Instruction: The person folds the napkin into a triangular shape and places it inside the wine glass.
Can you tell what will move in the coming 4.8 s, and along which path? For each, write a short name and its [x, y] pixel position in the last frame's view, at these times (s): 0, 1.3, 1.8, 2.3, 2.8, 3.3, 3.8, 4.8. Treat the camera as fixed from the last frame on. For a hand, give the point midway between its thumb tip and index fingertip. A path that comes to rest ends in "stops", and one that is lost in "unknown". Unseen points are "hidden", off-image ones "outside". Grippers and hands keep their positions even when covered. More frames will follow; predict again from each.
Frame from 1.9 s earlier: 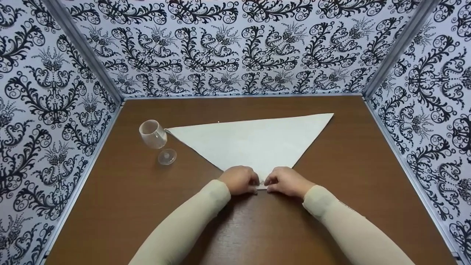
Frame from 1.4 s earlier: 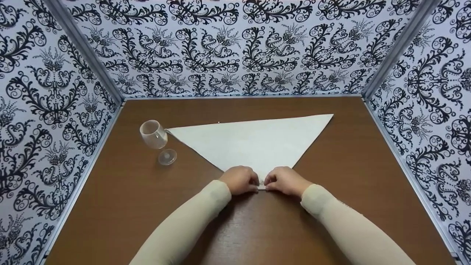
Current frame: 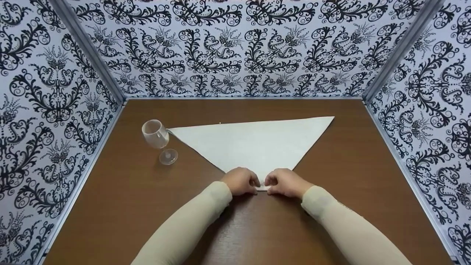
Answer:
left hand: [260, 192] [260, 184] [259, 188] [258, 188] [260, 188] [256, 187] [256, 180] [258, 182]
right hand: [268, 192] [269, 185] [270, 188] [270, 188] [270, 189] [269, 185] [270, 183] [270, 180]

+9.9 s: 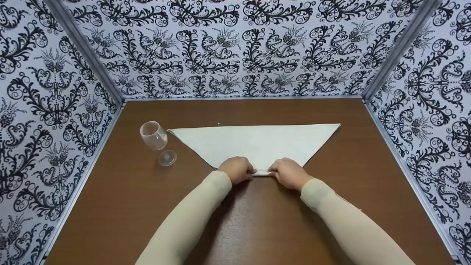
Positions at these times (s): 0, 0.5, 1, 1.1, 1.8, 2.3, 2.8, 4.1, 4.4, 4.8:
left hand: [256, 177] [253, 172] [250, 178] [250, 179] [251, 174] [249, 170] stops

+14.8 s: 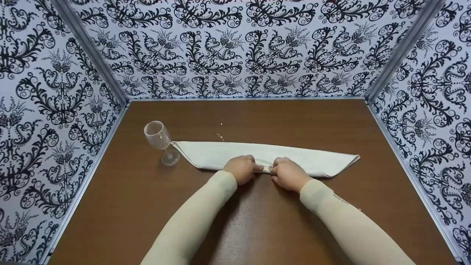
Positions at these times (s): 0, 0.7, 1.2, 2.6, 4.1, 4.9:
right hand: [273, 179] [272, 174] [271, 170] [271, 170] [274, 168] [273, 172]

